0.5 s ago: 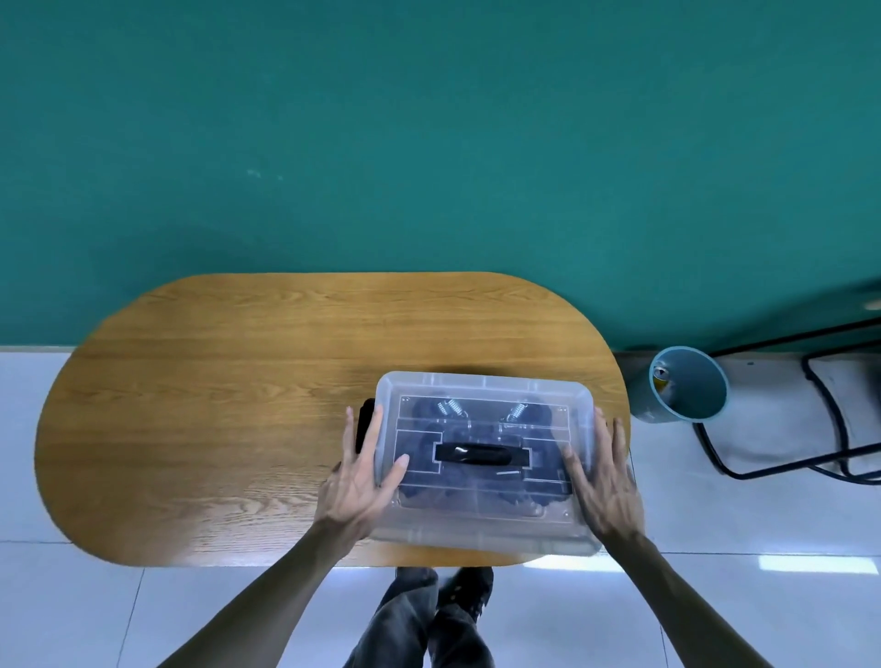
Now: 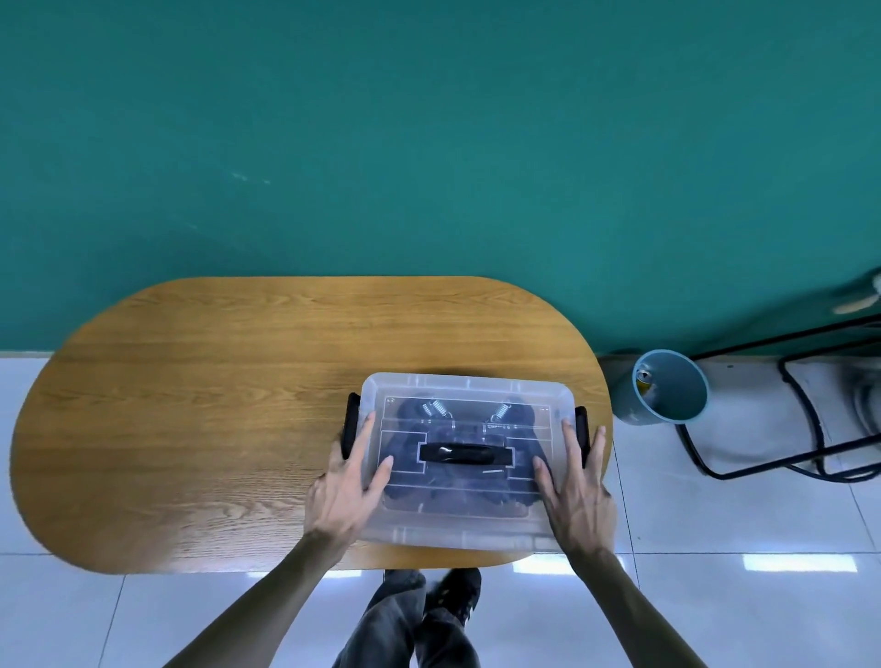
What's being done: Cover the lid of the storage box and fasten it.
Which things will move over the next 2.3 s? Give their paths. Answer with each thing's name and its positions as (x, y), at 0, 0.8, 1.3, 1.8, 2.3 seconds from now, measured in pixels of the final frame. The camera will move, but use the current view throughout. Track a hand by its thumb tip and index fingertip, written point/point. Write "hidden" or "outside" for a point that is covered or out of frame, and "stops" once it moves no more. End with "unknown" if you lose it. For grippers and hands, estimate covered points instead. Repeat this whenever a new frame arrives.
left hand: (390, 460)/(371, 411) (404, 460)/(380, 413) (403, 461)/(379, 415) (418, 467)/(379, 413) (415, 465)/(377, 413)
right hand: (536, 468)/(562, 424) (533, 462)/(554, 421) (537, 462)/(555, 422) (516, 468)/(553, 428) (519, 466)/(546, 431)

